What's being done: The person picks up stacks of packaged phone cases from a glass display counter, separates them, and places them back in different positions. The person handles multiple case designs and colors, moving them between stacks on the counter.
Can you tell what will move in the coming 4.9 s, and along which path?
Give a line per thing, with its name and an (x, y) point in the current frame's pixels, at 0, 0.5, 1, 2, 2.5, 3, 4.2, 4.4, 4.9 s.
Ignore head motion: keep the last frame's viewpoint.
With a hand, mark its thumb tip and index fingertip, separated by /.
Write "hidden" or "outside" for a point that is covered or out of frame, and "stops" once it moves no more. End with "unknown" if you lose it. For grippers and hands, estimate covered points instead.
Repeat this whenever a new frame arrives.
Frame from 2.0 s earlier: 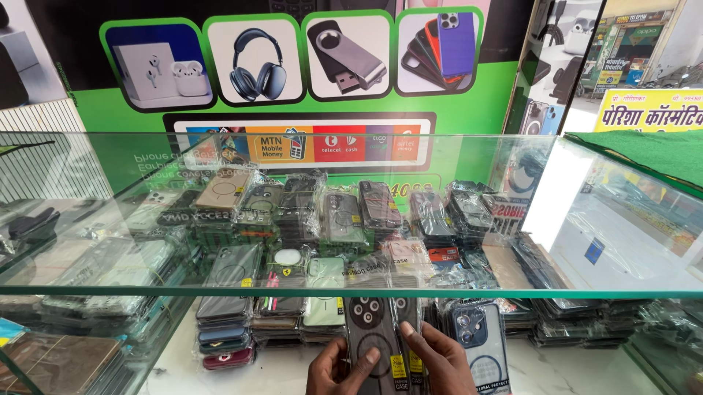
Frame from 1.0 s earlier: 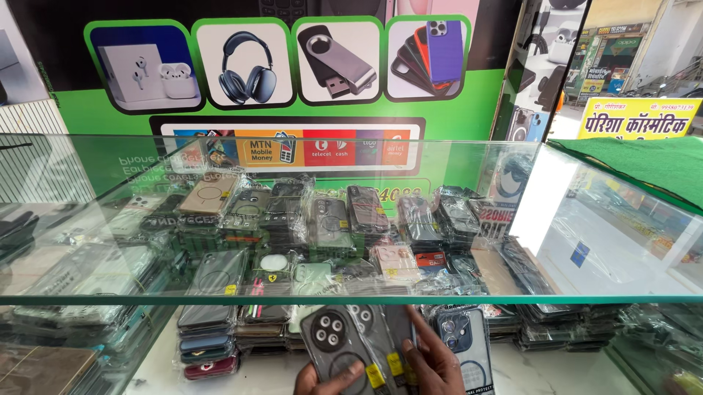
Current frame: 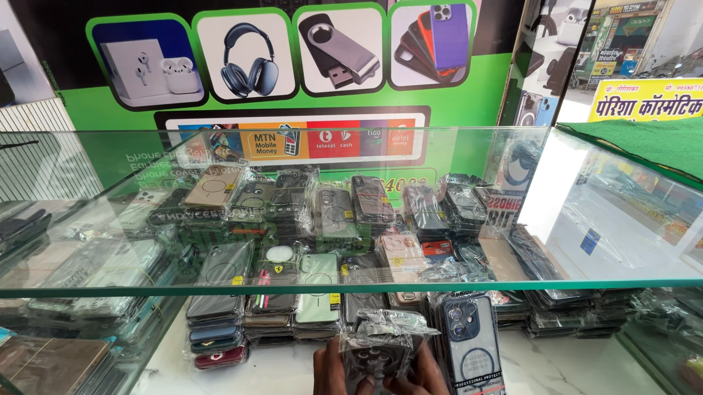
bundle of black phone cases with round camera cutout: (378, 357) (382, 360) (392, 350) outside (408, 354) (401, 371) (365, 366) stops
stack of clear phone cases with blue trim: (470, 345) (470, 345) (470, 345) (470, 345) (470, 345) (470, 345) (476, 356) (481, 361) (482, 361)
yellow rubber band: hidden hidden (332, 342) (388, 375) (395, 356) (398, 364) (365, 360) stops
red rubber band: (480, 387) (480, 387) (480, 387) (480, 387) (480, 387) (480, 387) (474, 392) outside outside
left hand: (364, 375)/(339, 334) (365, 383)/(346, 339) (332, 347)/(337, 324) (398, 383)/(389, 307) (360, 374)/(373, 381) (370, 386)/(360, 366) (471, 386)/(433, 338) (462, 379)/(448, 341) outside/(439, 339)
right hand: (381, 366)/(392, 328) (381, 383)/(391, 335) (407, 366)/(402, 345) (404, 392)/outside (423, 346)/(414, 360) (417, 377)/(403, 374) (505, 379)/(475, 353) (507, 376)/(472, 358) (500, 373)/(472, 363)

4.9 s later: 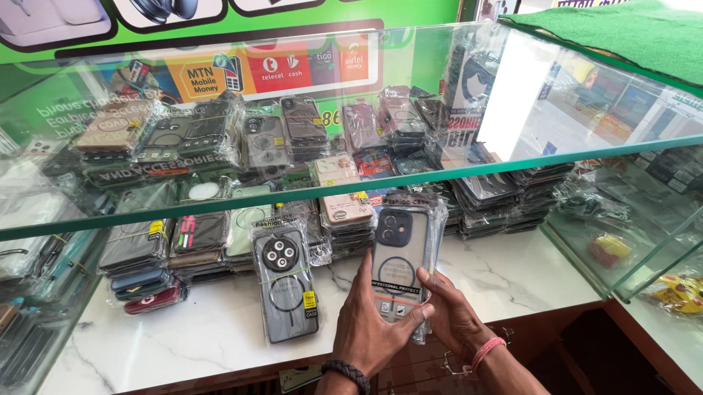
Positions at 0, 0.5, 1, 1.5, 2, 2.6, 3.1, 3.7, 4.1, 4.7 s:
stack of clear phone cases with blue trim: (402, 261) (415, 269) (407, 215) (423, 203) (401, 230) (391, 265) (389, 266) (397, 258) (393, 272) (390, 272)
red rubber band: (395, 301) (412, 297) (397, 257) (441, 254) hidden hidden hidden hidden hidden hidden
left hand: (428, 312)/(366, 248) (376, 292)/(378, 293) (371, 259)/(356, 275) (429, 289)/(416, 292) (364, 288)/(365, 277) (392, 285)/(380, 271) (388, 288)/(366, 277) (364, 270)/(364, 263) (382, 294)/(372, 279) (365, 292)/(364, 283)
right hand: (423, 271)/(404, 267) (438, 265)/(411, 271) (427, 215)/(405, 224) (443, 184)/(419, 191) (422, 228)/(405, 233) (406, 272)/(407, 253) (408, 273)/(408, 259) (426, 268)/(420, 252) (413, 273)/(411, 257) (427, 268)/(421, 251)

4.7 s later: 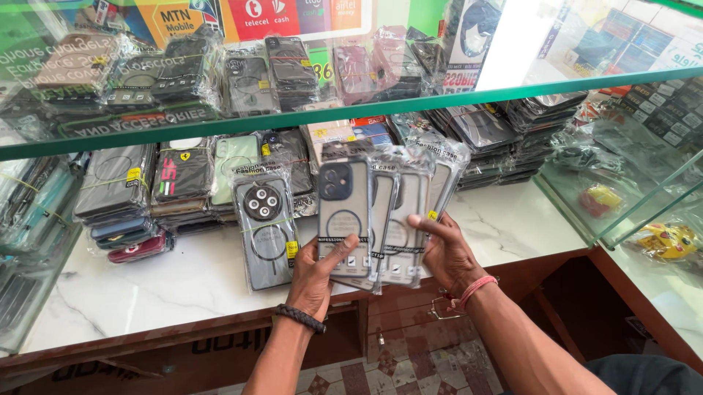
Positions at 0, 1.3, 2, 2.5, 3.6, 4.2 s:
stack of clear phone cases with blue trim: (379, 219) (385, 213) (394, 216) (374, 209) (381, 211) (388, 220)
left hand: (353, 242)/(351, 235) (376, 239)/(373, 235) (384, 236)/(369, 230) (340, 215)/(324, 211) (355, 219)/(353, 218) (381, 238)/(364, 223)

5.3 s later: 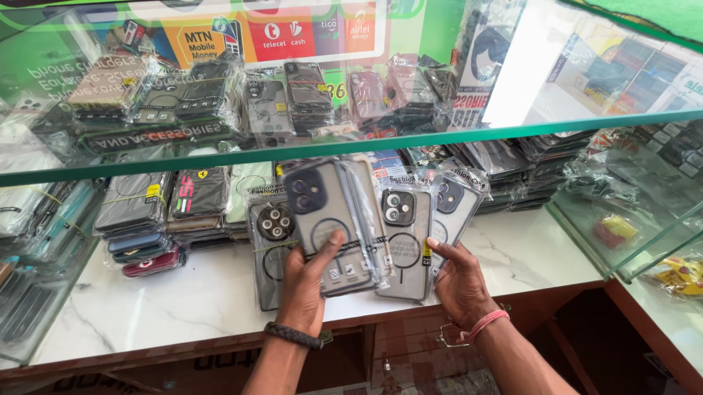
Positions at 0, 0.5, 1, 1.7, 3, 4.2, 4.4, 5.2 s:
stack of clear phone cases with blue trim: (379, 230) (399, 243) (392, 238) (398, 234) (386, 226) (467, 205) (487, 210) (431, 236)
red rubber band: hidden hidden hidden hidden hidden hidden (403, 255) (378, 258)
left hand: (342, 242)/(339, 233) (390, 259)/(387, 249) (380, 249)/(376, 241) (407, 257)/(384, 218) (382, 269)/(361, 209) (371, 267)/(372, 244) (389, 272)/(386, 251) (385, 238)/(383, 247)
right hand: (434, 242)/(425, 230) (421, 248)/(423, 234) (434, 237)/(423, 232) (438, 211)/(413, 206) (385, 278)/(380, 247) (467, 241)/(456, 208) (501, 244)/(479, 210) (458, 228)/(424, 228)

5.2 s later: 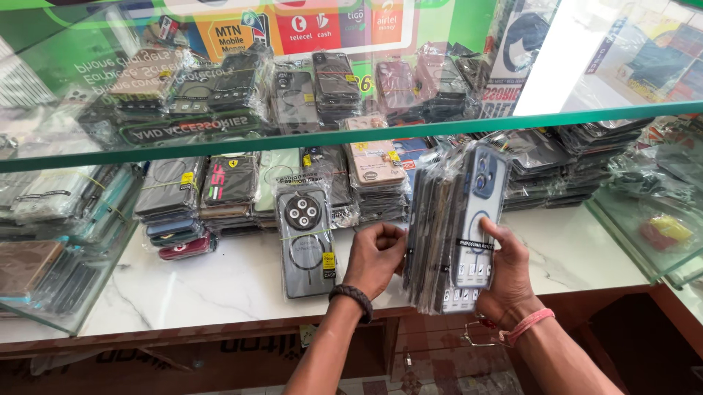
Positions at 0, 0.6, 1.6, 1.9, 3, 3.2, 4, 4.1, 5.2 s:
stack of clear phone cases with blue trim: (459, 230) (448, 245) (446, 274) (429, 255) (425, 248) (428, 248) (421, 243) (420, 243) (395, 243)
red rubber band: (403, 252) (383, 254) (411, 250) (414, 223) (414, 244) (416, 240) stops
left hand: (411, 232)/(408, 241) (336, 242)/(343, 239) (407, 266)/(415, 193) (416, 239)/(430, 193) (388, 216)/(366, 202) (409, 224)/(368, 205) (401, 228)/(363, 207) (401, 225)/(363, 206) (342, 231)/(320, 215)
right hand: (489, 223)/(451, 223) (488, 234)/(430, 228) (426, 281)/(433, 235) (414, 264)/(420, 228) (493, 218)/(453, 225) (489, 214)/(453, 221) (472, 208)/(458, 220) (476, 207)/(459, 223) (421, 271)/(415, 201)

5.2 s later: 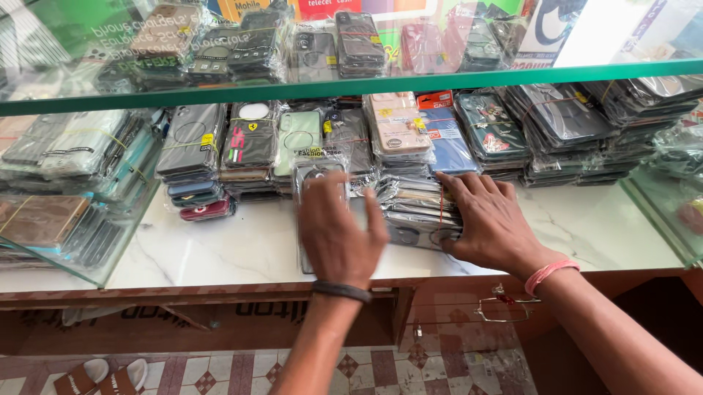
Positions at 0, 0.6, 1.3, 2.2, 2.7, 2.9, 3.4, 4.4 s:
bundle of black phone cases with round camera cutout: (319, 208) (352, 231) (423, 211) (419, 216) (421, 217) (408, 184) (231, 150) (119, 164)
stack of clear phone cases with blue trim: (417, 213) (426, 210) (424, 160) (417, 178) (399, 179) (373, 167) (231, 166) (135, 196)
yellow rubber band: hidden (346, 224) hidden hidden (415, 225) (407, 174) (239, 134) hidden
left hand: (364, 198)/(342, 181) (362, 231)/(356, 219) (442, 242)/(402, 168) (409, 245)/(373, 164) (393, 260)/(363, 179) (352, 255)/(338, 176) (192, 184)/(198, 165) (109, 171)/(118, 196)
right hand: (443, 242)/(442, 170) (422, 237)/(440, 171) (461, 241)/(435, 192) (412, 255)/(407, 229) (408, 255)/(392, 208) (398, 208)/(386, 199) (298, 205)/(307, 191) (337, 240)/(341, 232)

